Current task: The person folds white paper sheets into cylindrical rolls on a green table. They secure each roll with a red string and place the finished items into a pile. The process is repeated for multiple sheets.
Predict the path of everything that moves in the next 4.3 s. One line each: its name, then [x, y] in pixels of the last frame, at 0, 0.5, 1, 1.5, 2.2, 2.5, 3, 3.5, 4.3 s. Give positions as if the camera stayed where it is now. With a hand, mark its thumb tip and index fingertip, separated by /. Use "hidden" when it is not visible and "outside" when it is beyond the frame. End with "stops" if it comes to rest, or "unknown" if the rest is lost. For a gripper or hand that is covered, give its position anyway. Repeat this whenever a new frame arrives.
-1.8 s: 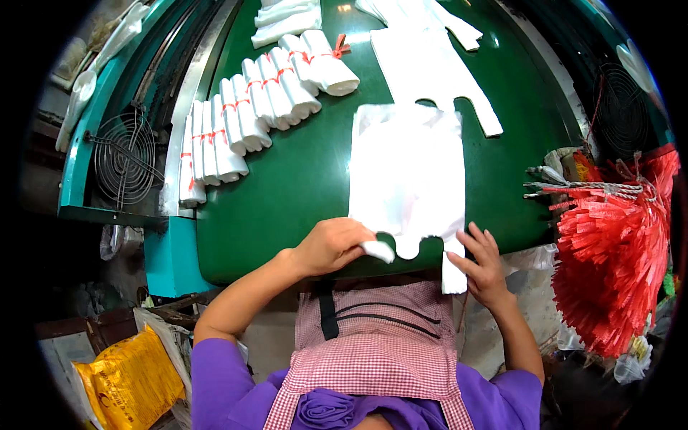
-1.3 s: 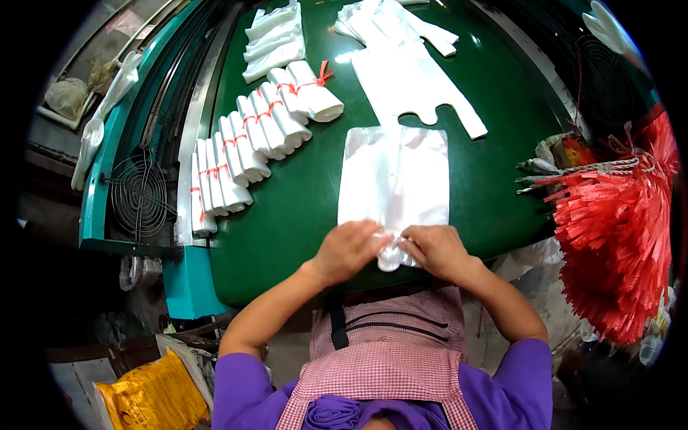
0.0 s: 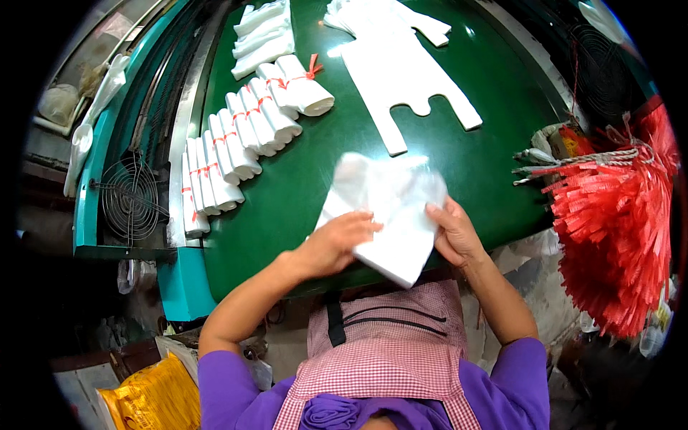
white plastic bag stack: [387, 215] [386, 215] [381, 231] [383, 245] [333, 243] [359, 251] [361, 247] [355, 240] [312, 74]
red plastic string: hidden hidden hidden hidden [353, 158] [348, 202] [340, 204] [357, 246] [311, 74]
left hand: [356, 249]/[369, 239] [366, 220]/[378, 210] [355, 253]/[358, 233] [383, 248]/[382, 224] [323, 247]/[337, 227] [367, 244]/[379, 226] [365, 235]/[367, 234] [351, 246]/[348, 242] [248, 179]/[213, 158]
right hand: [423, 215]/[414, 192] [423, 233]/[401, 222] [406, 254]/[408, 233] [544, 169]/[543, 172] [389, 295]/[388, 291] [374, 259]/[368, 263] [371, 273]/[370, 266] [367, 254]/[365, 248] [317, 93]/[328, 70]

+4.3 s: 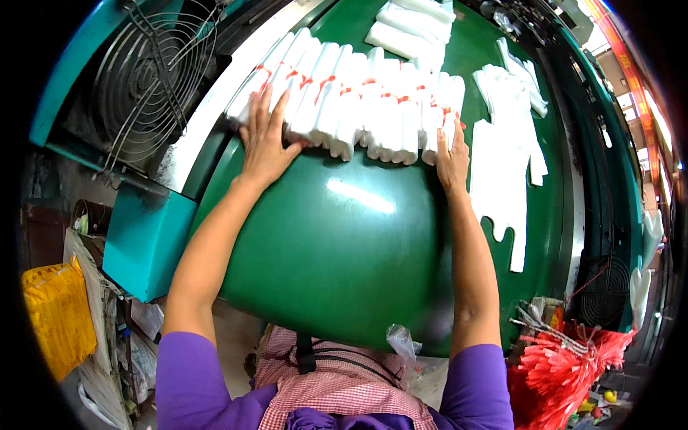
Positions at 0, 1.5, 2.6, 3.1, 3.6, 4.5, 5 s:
white plastic bag stack: [499, 177] [425, 265] [438, 267] [436, 253] [436, 258] [416, 314] [426, 321]
row of tied white bag rolls: [342, 99] [358, 93] stops
left hand: [300, 145]/[289, 92] [335, 338]/[359, 336] [395, 310]/[408, 301] [403, 279]/[406, 273] [398, 282]/[413, 274] [378, 312]/[392, 303] [401, 301]/[405, 284]
right hand: [438, 132]/[458, 119] [421, 261]/[443, 231] [407, 313]/[413, 306] [418, 296]/[436, 266] [414, 338]/[419, 315] [424, 345]/[424, 321] [445, 302]/[449, 289]

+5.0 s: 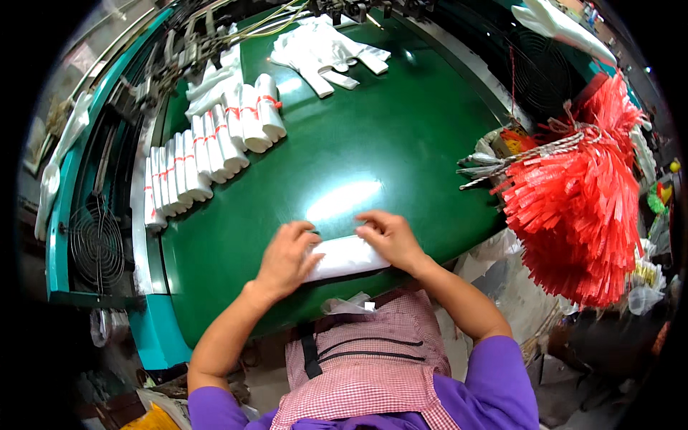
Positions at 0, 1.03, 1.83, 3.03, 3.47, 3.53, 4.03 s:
white plastic bag stack: [344, 256] [302, 282] [313, 262] [281, 95] stops
white plastic bag stack: [320, 48] [320, 48] [320, 48] [329, 50] [349, 115] [347, 140] [338, 198]
red plastic string: hidden [275, 243] [300, 272] [278, 90] stops
left hand: [322, 256]/[315, 241] [311, 273]/[321, 253] [312, 282]/[308, 283] [260, 195]/[255, 195] [256, 189]/[251, 190] [261, 195]/[255, 190] [327, 316]/[327, 266]
right hand: [366, 228]/[366, 215] [331, 287]/[323, 288] [307, 263]/[298, 259] [340, 65]/[346, 61] [373, 160]/[377, 153] [370, 196]/[373, 188] [339, 184]/[337, 154]

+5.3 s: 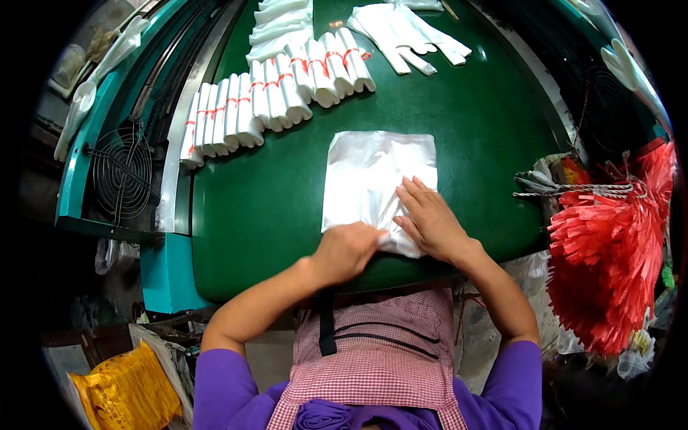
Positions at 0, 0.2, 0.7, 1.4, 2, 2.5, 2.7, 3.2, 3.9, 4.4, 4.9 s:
white plastic bag stack: [381, 188] [378, 178] [385, 184] [374, 232] [418, 237] [367, 267] [381, 287] [300, 185] [337, 179] [348, 224] [343, 215]
red plastic string: hidden hidden hidden hidden hidden [503, 204] [483, 232] [377, 170] [368, 221] [368, 207] [372, 236]
left hand: [374, 244]/[380, 232] [374, 211]/[376, 195] [363, 233]/[371, 220] [357, 251]/[365, 240] [375, 244]/[377, 217] [341, 277]/[347, 261] [347, 280]/[360, 268] [290, 188]/[299, 169] [333, 193]/[335, 174] [360, 217]/[367, 204] [365, 237]/[365, 232]
right hand: [396, 227]/[397, 192] [383, 239]/[388, 198] [429, 236]/[414, 215] [415, 269]/[402, 238] [455, 215]/[457, 200] [428, 228]/[421, 225] [364, 303]/[353, 292] [485, 165]/[474, 170] [387, 259]/[394, 252] [380, 234]/[370, 226] [369, 215]/[360, 211]

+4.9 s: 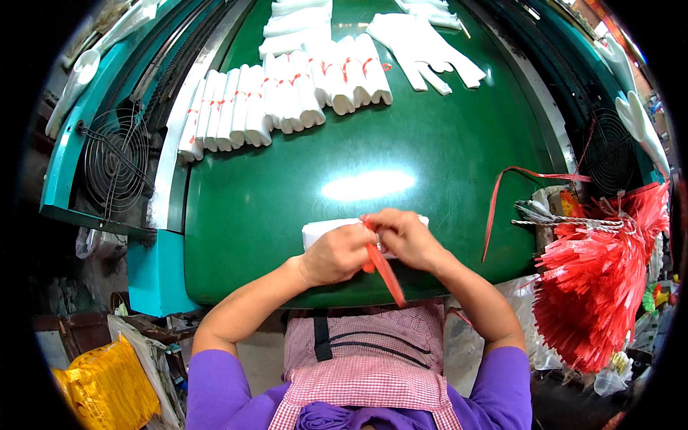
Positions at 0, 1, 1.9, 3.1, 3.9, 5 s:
white plastic bag stack: [417, 42] [413, 40] [399, 191] [389, 192] [388, 195] [379, 253]
left hand: [369, 253]/[370, 248] [347, 179]/[348, 167] [354, 300]/[367, 256] [367, 243]/[377, 228] [372, 249]/[380, 229] [358, 267]/[366, 256]
right hand: [376, 231]/[366, 227] [405, 52]/[403, 52] [395, 231]/[391, 202] [395, 236]/[399, 232] [390, 261]/[394, 230] [413, 285]/[404, 259]

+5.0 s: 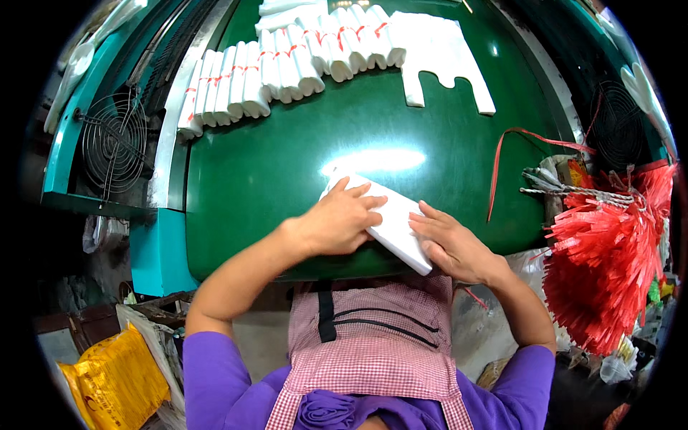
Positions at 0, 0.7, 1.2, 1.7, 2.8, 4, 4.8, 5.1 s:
white plastic bag stack: [385, 220] [399, 225] [361, 241] [362, 225] [364, 234] [309, 42] stops
white plastic bag stack: [436, 46] [436, 46] [436, 46] [436, 46] [436, 46] [449, 137] [424, 181] [426, 177]
red plastic string: [512, 130] [512, 130] [408, 155] [391, 206] [352, 205] [309, 25] stops
left hand: [363, 235]/[371, 224] [384, 230]/[390, 200] [351, 243]/[365, 224] [380, 223]/[395, 200] [343, 166]/[336, 162] [335, 159]/[334, 142] [365, 262]/[383, 248] [362, 254]/[380, 243]
right hand: [420, 255]/[411, 226] [459, 161]/[469, 150] [380, 250]/[380, 243] [398, 214]/[383, 221] [378, 259]/[374, 243] [454, 190]/[457, 184] [452, 277]/[455, 238] [469, 264]/[460, 251]

